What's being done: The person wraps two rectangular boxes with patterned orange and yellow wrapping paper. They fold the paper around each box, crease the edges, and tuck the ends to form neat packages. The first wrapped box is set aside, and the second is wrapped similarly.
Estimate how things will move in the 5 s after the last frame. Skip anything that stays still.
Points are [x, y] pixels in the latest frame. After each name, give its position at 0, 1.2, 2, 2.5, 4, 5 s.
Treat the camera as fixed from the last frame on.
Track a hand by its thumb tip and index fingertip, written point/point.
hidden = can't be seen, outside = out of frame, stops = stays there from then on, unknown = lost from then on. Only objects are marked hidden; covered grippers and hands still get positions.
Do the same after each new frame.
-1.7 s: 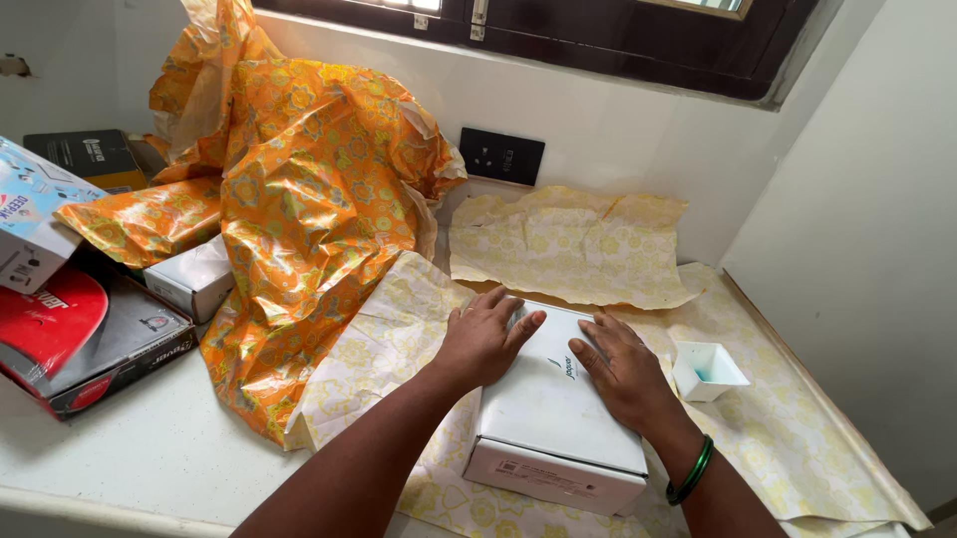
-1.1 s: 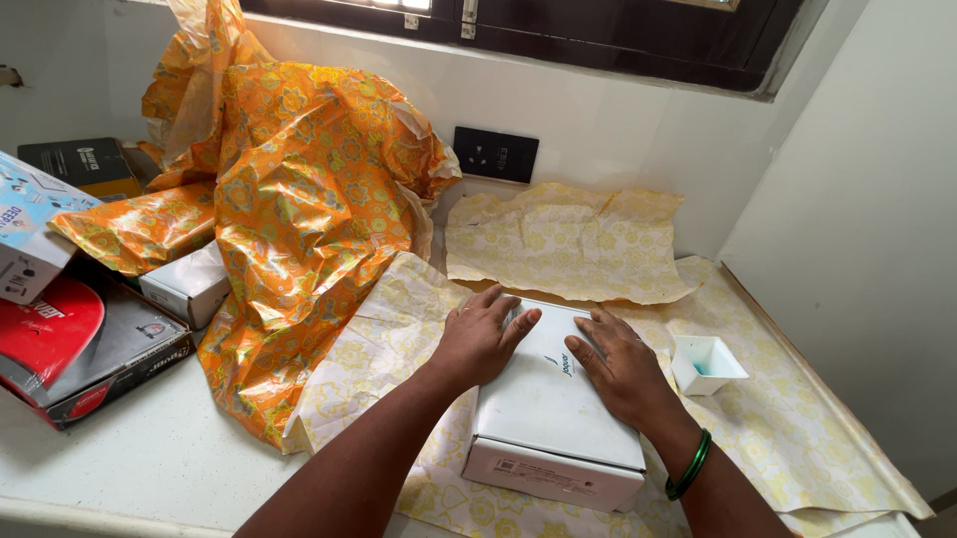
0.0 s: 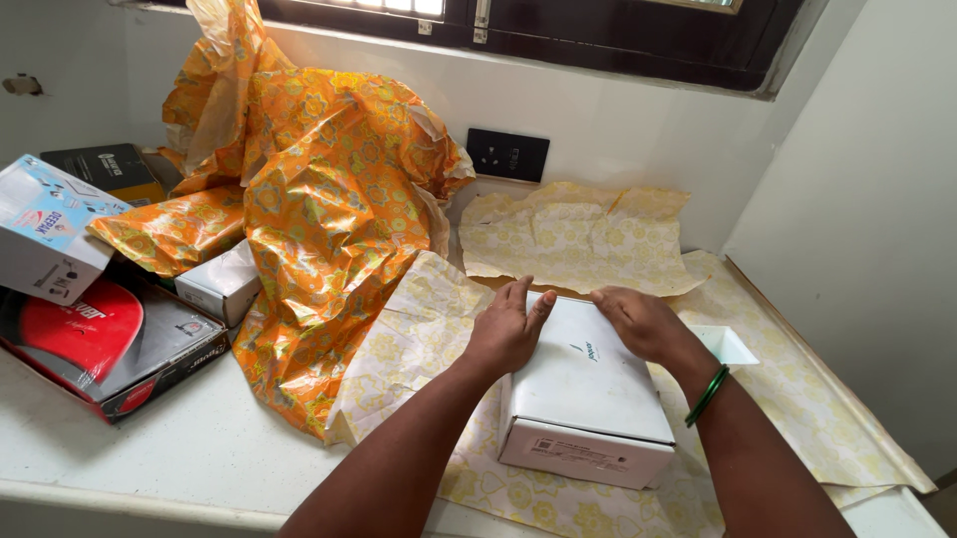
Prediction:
white cardboard box: [583, 389] [592, 388] [600, 383] [603, 379] [594, 380] [584, 375]
orange floral wrapping sheet: [461, 389] [461, 389] [461, 389] [461, 389] [541, 404] [533, 398]
left hand: [551, 295]/[524, 277] [552, 295]/[518, 268] [589, 323]/[571, 301] [640, 407]/[618, 348] [620, 437]/[608, 364] [559, 455]/[590, 360]
right hand: [596, 298]/[602, 315] [609, 312]/[600, 289] [549, 499]/[588, 410] [710, 356]/[741, 327] [690, 386]/[696, 371] [696, 359]/[683, 355]

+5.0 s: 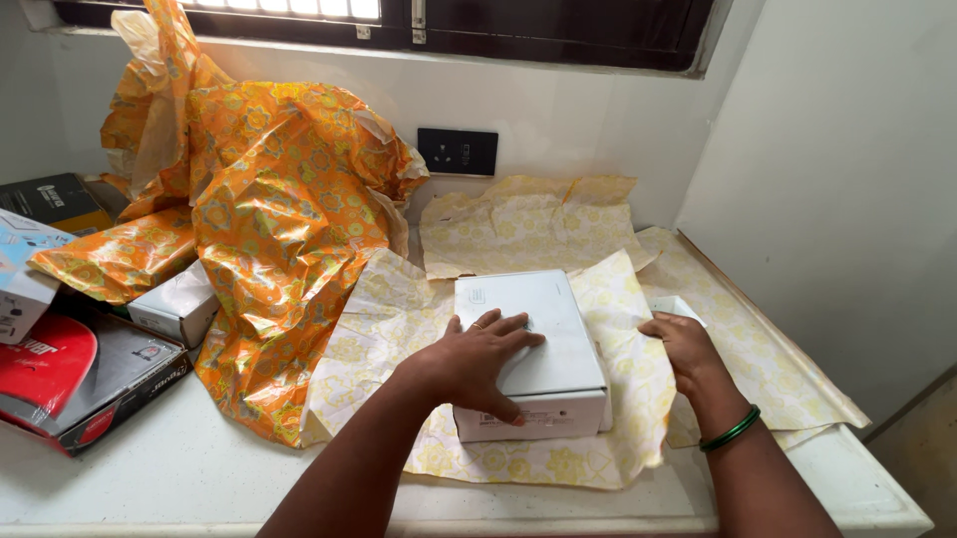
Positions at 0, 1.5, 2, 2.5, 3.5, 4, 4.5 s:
white cardboard box: [528, 353] [534, 365] [534, 365] [529, 361] [527, 366] [512, 360] [501, 356]
orange floral wrapping sheet: [486, 381] [436, 367] [440, 373] [443, 373] [440, 384] [431, 394] [424, 386]
left hand: [512, 431]/[537, 339] [569, 285]/[555, 289] [568, 289]/[550, 261] [585, 358]/[581, 322] [577, 433]/[583, 318] [560, 425]/[567, 314] [550, 384]/[538, 318]
right hand: [640, 327]/[629, 325] [563, 356]/[579, 351] [542, 404]/[584, 362] [594, 429]/[629, 375] [627, 386]/[627, 378] [587, 387]/[589, 379] [573, 419]/[581, 404]

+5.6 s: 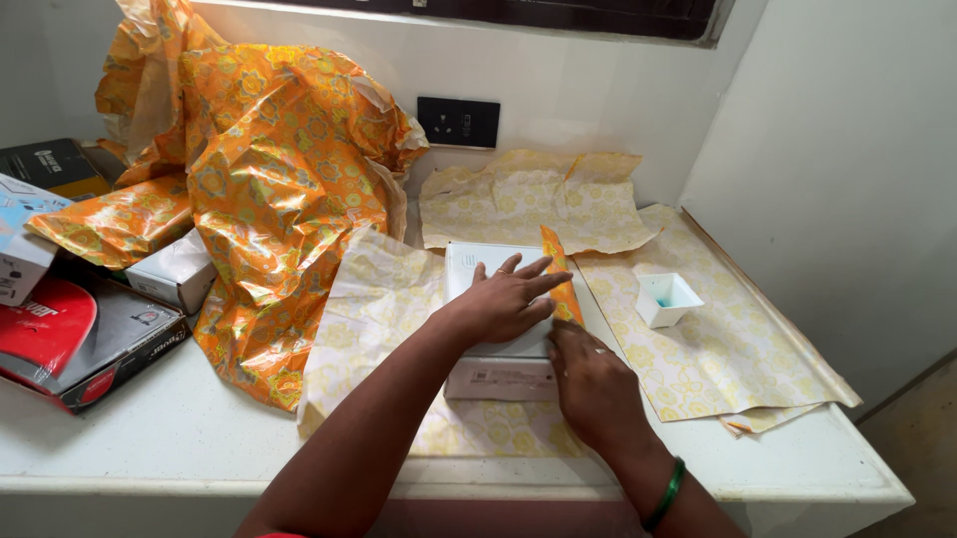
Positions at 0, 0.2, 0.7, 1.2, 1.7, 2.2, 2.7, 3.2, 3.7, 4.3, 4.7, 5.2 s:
white cardboard box: [504, 321] [492, 303] [488, 297] [486, 297] [482, 294] [485, 305] [503, 371] [494, 370] [496, 370] [480, 298] [484, 327] [490, 367]
orange floral wrapping sheet: [426, 351] [413, 327] [412, 321] [411, 315] [405, 312] [405, 329] [327, 350] [327, 350] [327, 350] [403, 325] [490, 407] [490, 407]
smaller torn floral wrapping sheet: [534, 205] [534, 205] [534, 205] [527, 206] [502, 119] [477, 122] [496, 264] [483, 299] [475, 296] [423, 169] [442, 272] [437, 293]
left hand: [552, 307]/[568, 275] [555, 297]/[552, 294] [553, 337]/[547, 291] [550, 343]/[545, 297] [552, 343]/[547, 297] [553, 347]/[547, 298] [542, 336]/[550, 287] [541, 339]/[548, 286] [544, 340]/[549, 284] [549, 344]/[546, 296] [538, 340]/[550, 293] [547, 346]/[558, 301]
right hand: [553, 352]/[557, 333] [536, 327]/[543, 312] [554, 228]/[556, 202] [568, 252]/[572, 225] [569, 88]/[566, 93] [598, 84]/[592, 86] [611, 238]/[615, 218] [574, 260]/[574, 246] [584, 253]/[562, 230] [496, 141]/[494, 128] [359, 327]/[359, 260] [536, 245]/[537, 223]

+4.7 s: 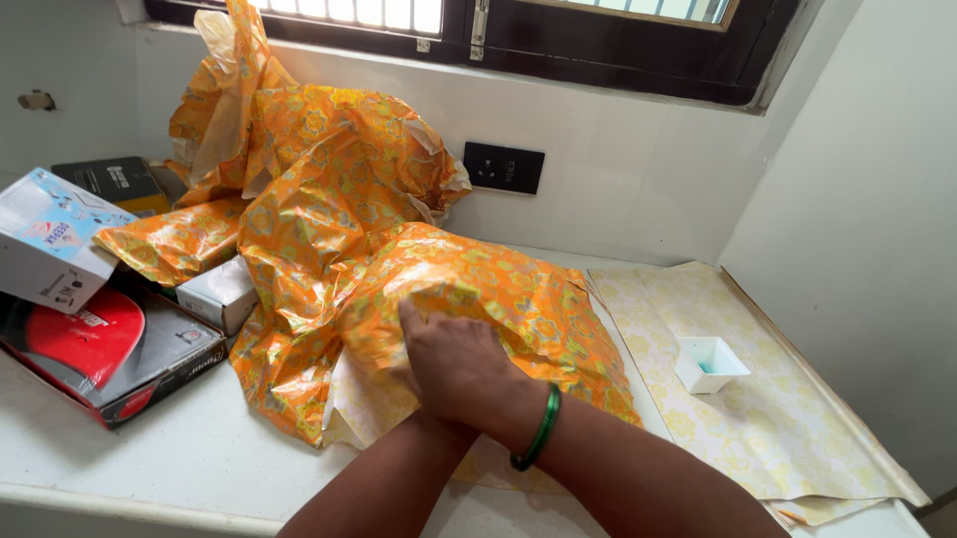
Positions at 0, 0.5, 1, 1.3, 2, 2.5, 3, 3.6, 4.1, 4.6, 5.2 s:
white cardboard box: [527, 376] [532, 420] [537, 426] [536, 423] [539, 412] [542, 405] [527, 349] [530, 343] stops
orange floral wrapping sheet: [366, 403] [366, 403] [366, 403] [366, 403] [366, 403] [366, 403] [448, 365] [452, 352] [461, 352] [470, 358] [472, 354]
smaller torn floral wrapping sheet: [486, 314] [474, 332] [484, 337] [480, 331] [481, 334] [512, 316] [616, 162] [602, 189] [652, 208] [857, 170] [721, 244]
left hand: [581, 394]/[592, 344] [590, 402]/[600, 353] [579, 399]/[589, 355] [579, 397]/[589, 354] [573, 391]/[581, 351] [596, 394]/[600, 356] [596, 399]/[590, 349] [600, 393]/[592, 344] stops
right hand: [402, 365]/[409, 296] [581, 294]/[582, 271] [629, 310]/[612, 304] [614, 317]/[590, 315] [553, 421]/[546, 327] [617, 282]/[599, 293] [746, 186]/[759, 145] [621, 262]/[607, 254] [742, 208]/[741, 203] outside/[950, 176] [780, 303]/[770, 307]

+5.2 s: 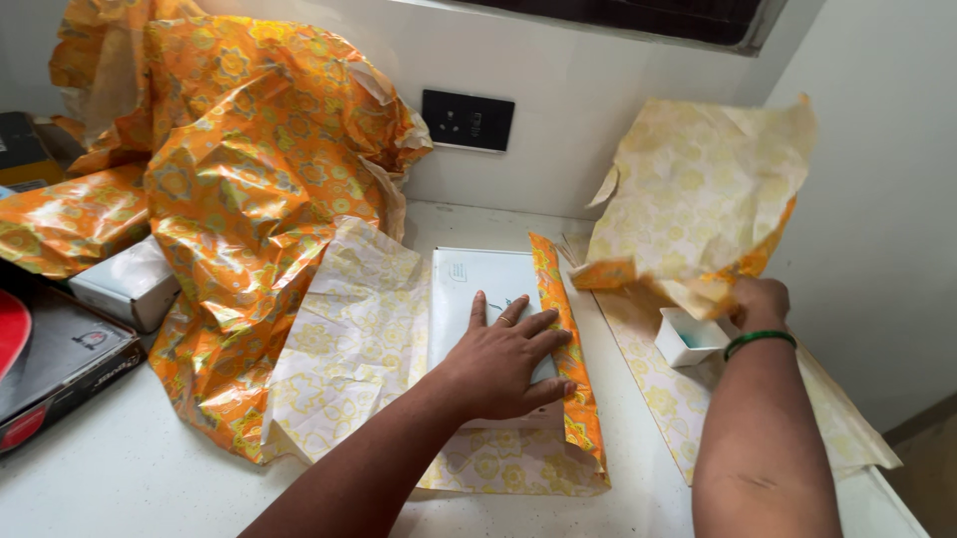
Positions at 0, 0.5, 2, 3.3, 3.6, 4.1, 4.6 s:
white cardboard box: [493, 332] [493, 338] [478, 341] [491, 367] [494, 367] [492, 363] [502, 356]
orange floral wrapping sheet: [416, 356] [410, 364] [393, 381] [471, 373] [475, 377] [475, 374] [470, 369]
smaller torn floral wrapping sheet: [700, 202] [685, 249] stops
left hand: [572, 389]/[563, 333] [570, 393]/[564, 334] [321, 308]/[278, 301] [513, 307]/[488, 298] [512, 292]/[471, 262] [515, 300]/[460, 231] outside/[519, 475]
right hand: [760, 266]/[749, 269] [647, 213]/[664, 192] [482, 323]/[496, 277] [486, 327]/[494, 265] [480, 334]/[489, 259] [488, 322]/[477, 298] [482, 326]/[471, 296]

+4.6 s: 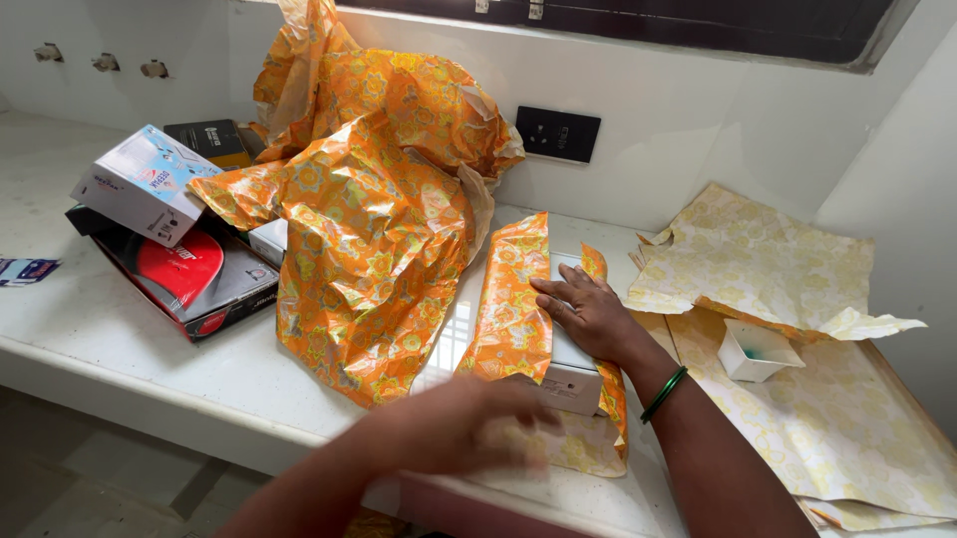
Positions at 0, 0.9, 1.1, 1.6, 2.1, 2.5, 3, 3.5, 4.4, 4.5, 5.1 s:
white cardboard box: [556, 336] [556, 334] [562, 326] [577, 325] [584, 318] [581, 318] [578, 320] [578, 319] stops
orange floral wrapping sheet: [526, 341] [524, 341] [537, 330] [554, 325] [555, 318] stops
left hand: [526, 457]/[550, 413] [476, 393]/[478, 353] [510, 382]/[516, 347] [515, 356]/[531, 339] [588, 412]/[625, 395] [590, 411]/[588, 400] [599, 379]/[624, 350] [579, 356]/[612, 309] [591, 377]/[628, 332] [596, 378]/[636, 331] [610, 352]/[613, 346]
right hand: [541, 305]/[536, 281] [535, 312]/[535, 281] [547, 302]/[549, 274] [564, 296]/[567, 269] [567, 296]/[571, 270] [567, 295]/[569, 271] [563, 295]/[567, 269] [567, 299]/[567, 270] [586, 276]/[567, 269] stops

